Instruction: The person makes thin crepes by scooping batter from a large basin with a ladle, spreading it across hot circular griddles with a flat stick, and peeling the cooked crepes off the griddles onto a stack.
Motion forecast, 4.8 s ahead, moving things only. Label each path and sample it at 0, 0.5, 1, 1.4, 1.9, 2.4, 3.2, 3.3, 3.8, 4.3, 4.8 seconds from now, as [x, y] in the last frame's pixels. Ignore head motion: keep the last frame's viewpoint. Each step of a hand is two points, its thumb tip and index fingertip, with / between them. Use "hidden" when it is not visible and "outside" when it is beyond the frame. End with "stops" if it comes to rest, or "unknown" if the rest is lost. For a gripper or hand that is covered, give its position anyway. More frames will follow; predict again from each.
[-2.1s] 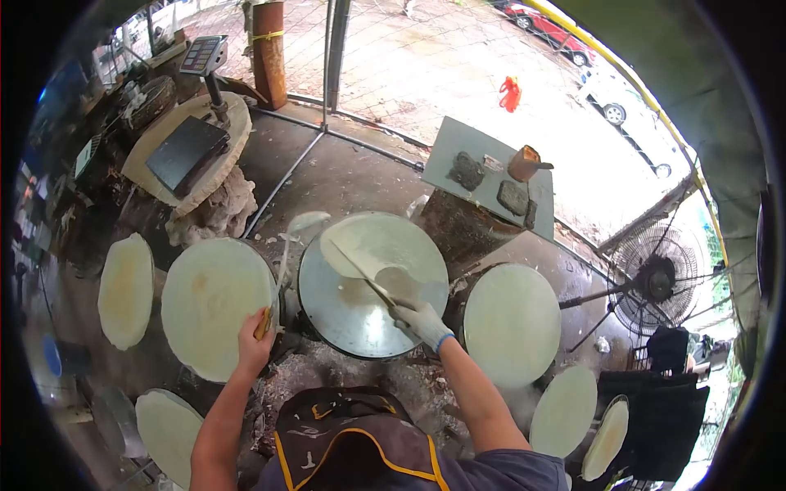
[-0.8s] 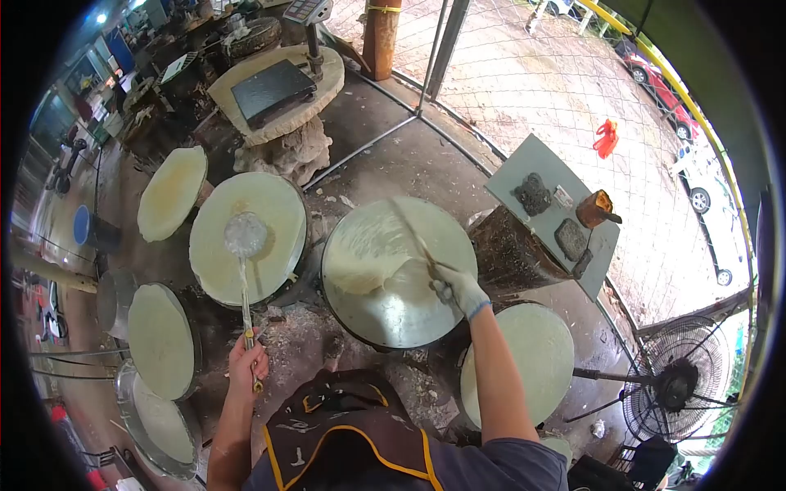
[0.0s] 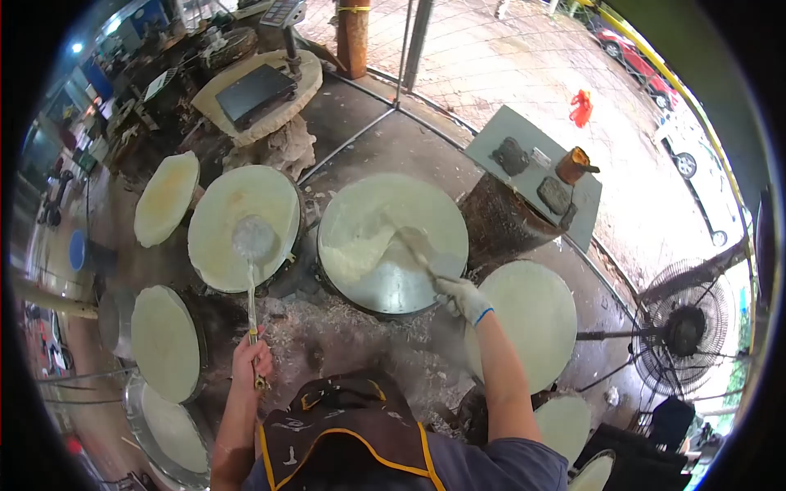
long-handled metal ladle: [252, 277] [205, 276] [179, 288] [188, 301] [246, 338] [298, 354] [287, 318] [285, 315] [310, 319] [322, 345] [357, 296]
flat wooden spreading stick: [420, 258] [301, 292] [327, 306] [363, 315] [381, 336] [441, 309] [428, 297] [448, 301] [456, 290] [416, 276] [410, 305]
left hand: [259, 343]/[261, 328] [193, 337]/[202, 326] [169, 344]/[175, 335] [178, 353]/[184, 348] [246, 397]/[250, 388] [296, 424]/[297, 405] [272, 379]/[279, 364] [271, 371]/[278, 357] [291, 364]/[298, 356] [308, 381]/[313, 380] [359, 342]/[353, 341]
right hand: [441, 283]/[435, 283] [301, 314]/[303, 306] [304, 322]/[312, 321] [342, 337]/[343, 334] [384, 374]/[381, 368] [445, 349]/[445, 346] [426, 331]/[435, 319] [421, 328]/[430, 317] [445, 319]/[447, 310] [435, 309]/[432, 300] [405, 345]/[407, 337]

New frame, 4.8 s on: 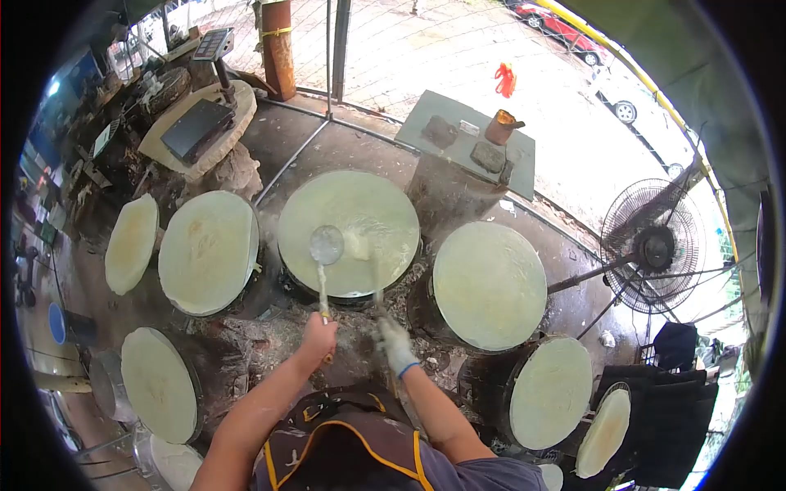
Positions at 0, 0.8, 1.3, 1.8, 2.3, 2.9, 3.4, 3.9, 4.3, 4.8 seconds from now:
long-handled metal ladle: [323, 280] [253, 320] [134, 412] [127, 465] [125, 461] [117, 381] [118, 404] [125, 440] [119, 439] [128, 451]
flat wooden spreading stick: [376, 282] [392, 269] [282, 284] [130, 346] [140, 313] [221, 195] [207, 187] [61, 197] [62, 279] [110, 286]
thin pale round crepe: [158, 384] [158, 384] [158, 384] [161, 390] [156, 373] [206, 256] [194, 247] [127, 240] [83, 238] [130, 249]
left hand: [335, 323]/[330, 323] [261, 389]/[266, 381] [160, 442]/[158, 434] [144, 479]/[141, 475] [143, 475]/[141, 472] [131, 408]/[132, 399] [134, 429]/[133, 422] [142, 457]/[141, 453] [133, 452]/[134, 448] [143, 460]/[143, 458]
right hand: [381, 321]/[381, 314] [394, 298]/[394, 291] [285, 330]/[288, 328] [146, 356]/[152, 348] [151, 340]/[156, 338] [227, 226]/[237, 222] [201, 209]/[203, 211] [72, 216]/[76, 213] [72, 245]/[72, 242] [120, 281]/[119, 272]

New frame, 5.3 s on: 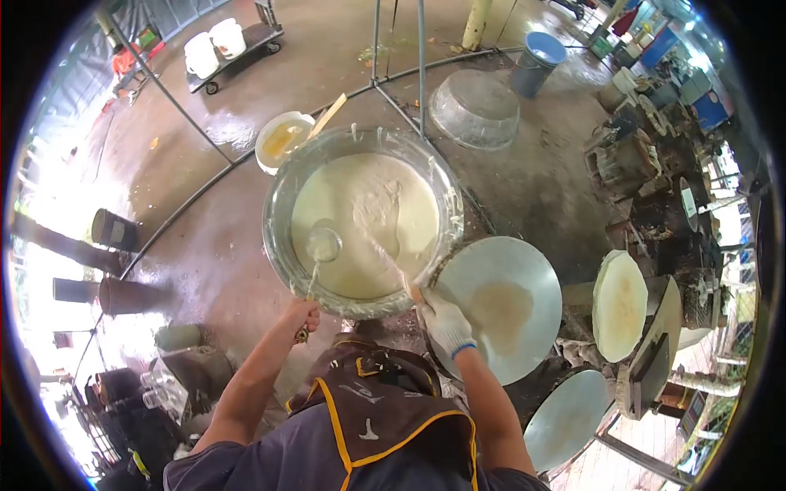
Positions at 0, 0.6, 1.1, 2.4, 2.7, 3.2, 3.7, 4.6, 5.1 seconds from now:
long-handled metal ladle: [316, 270] [338, 235] [287, 29] [600, 487] [581, 452] [604, 426] [611, 405] [598, 381] [606, 382]
flat wooden spreading stick: [395, 270] [360, 256] [384, 107] [532, 490] [550, 477] [558, 467] [580, 444] [582, 440] [580, 423]
left hand: [317, 302]/[314, 307] [338, 258]/[334, 261] [269, 146]/[258, 143] outside/[572, 489] [554, 453]/[558, 449] [582, 418]/[587, 413] [586, 390]/[602, 391] [566, 375]/[582, 372] [564, 413]/[564, 409]
right hand: [425, 302]/[428, 293] [365, 265]/[360, 267] [367, 155]/[362, 142] outside [524, 483]/[527, 485] [546, 470]/[542, 468] [564, 455]/[564, 450] [568, 453]/[568, 447] [567, 447]/[563, 441]

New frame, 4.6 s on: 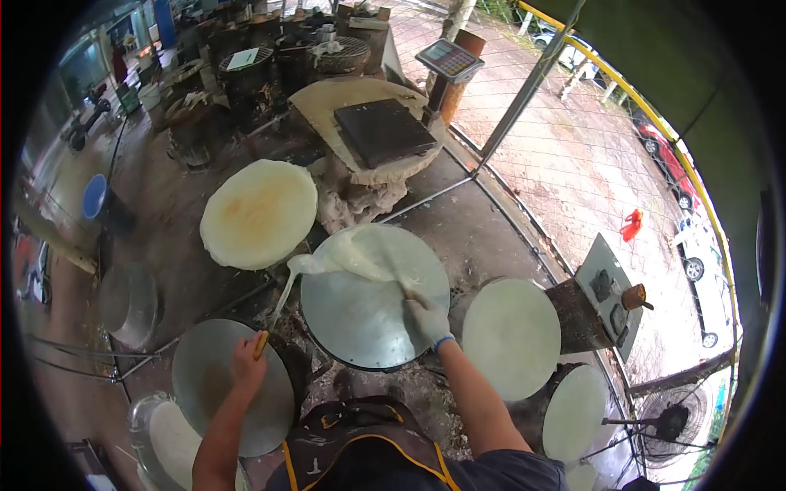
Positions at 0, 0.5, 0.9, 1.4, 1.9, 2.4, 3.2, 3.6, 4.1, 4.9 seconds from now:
long-handled metal ladle: [286, 292] [271, 297] [274, 313] [345, 370] [350, 377] [270, 371] [164, 432] [257, 446] [360, 424] [317, 408]
flat wooden spreading stick: [398, 277] [363, 292] [360, 294] [376, 318] [424, 305] [351, 380] [344, 381] [394, 383] [439, 336] [439, 339]
left hand: [261, 352]/[259, 331] [296, 367]/[294, 363] [312, 371]/[302, 367] [354, 434]/[345, 423] [356, 436]/[348, 426] [291, 449]/[287, 436] outside/[207, 478] outside/[292, 483] [376, 475]/[373, 468] [320, 455]/[322, 445]
right hand: [409, 302]/[406, 296] [396, 308]/[391, 309] [395, 301]/[390, 304] [421, 317]/[413, 320] [439, 318]/[429, 316] [363, 406]/[359, 396] [347, 410]/[352, 402] [405, 418]/[401, 412] [448, 368]/[446, 365] [427, 368]/[428, 357]

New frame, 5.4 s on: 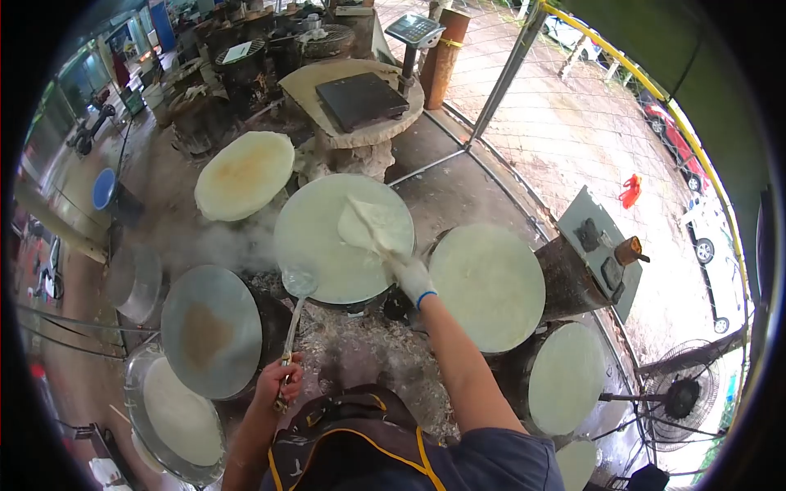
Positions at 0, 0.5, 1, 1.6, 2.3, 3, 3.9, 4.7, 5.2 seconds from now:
long-handled metal ladle: [296, 317] [304, 308] [307, 280] [226, 324] [181, 309] [160, 330] [133, 379] [162, 443] [181, 458]
flat wooden spreading stick: [373, 233] [373, 248] [352, 268] [347, 280] [218, 323] [190, 323] [187, 317] [177, 345] [200, 361]
left hand: [290, 365]/[299, 358] [306, 347]/[309, 345] [307, 316]/[309, 314] [254, 397]/[251, 384] [186, 352]/[180, 344] [161, 371]/[156, 351] [156, 424]/[143, 411] [195, 461]/[190, 456] [215, 473]/[210, 468]
right hand: [397, 261]/[394, 252] [390, 266]/[386, 264] [376, 315]/[373, 306] [370, 323]/[367, 309] [230, 350]/[237, 337] [200, 347]/[207, 343] [203, 334]/[205, 330] [196, 331]/[201, 334] [212, 342]/[218, 343]

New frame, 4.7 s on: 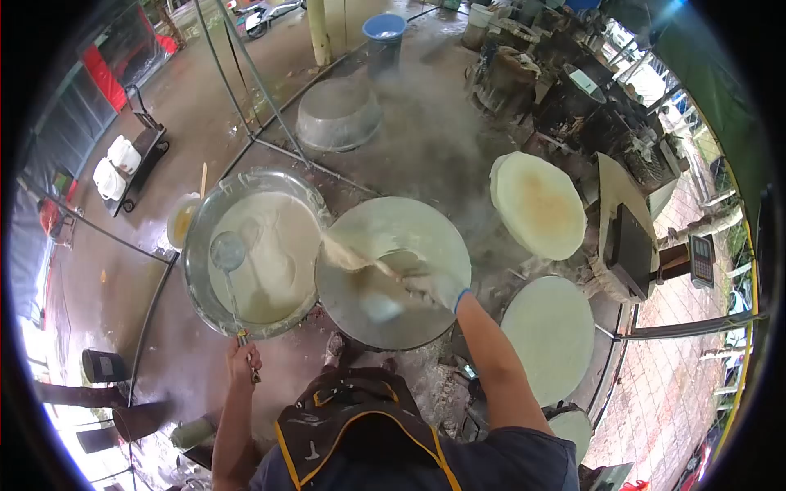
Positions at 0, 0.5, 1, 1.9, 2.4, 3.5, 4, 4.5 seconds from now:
long-handled metal ladle: [232, 290] [238, 325] [216, 316] [186, 318] [220, 342] [287, 342] [280, 334] [287, 336]
flat wooden spreading stick: [373, 263] [379, 303] [384, 334] [318, 339] [391, 361] [424, 332] [435, 347] [452, 322]
left hand: [250, 345]/[247, 330] [259, 376]/[256, 362] [220, 363]/[223, 350] [179, 363]/[183, 357] [216, 388]/[220, 384] [269, 398]/[276, 389] [258, 385]/[263, 377] [269, 385]/[272, 376]
right hand: [411, 284]/[408, 287] [417, 313]/[412, 311] [395, 376]/[393, 366] [299, 365]/[306, 357] [373, 398]/[378, 392] [423, 370]/[434, 354] [424, 382]/[434, 371] [426, 350]/[434, 340]

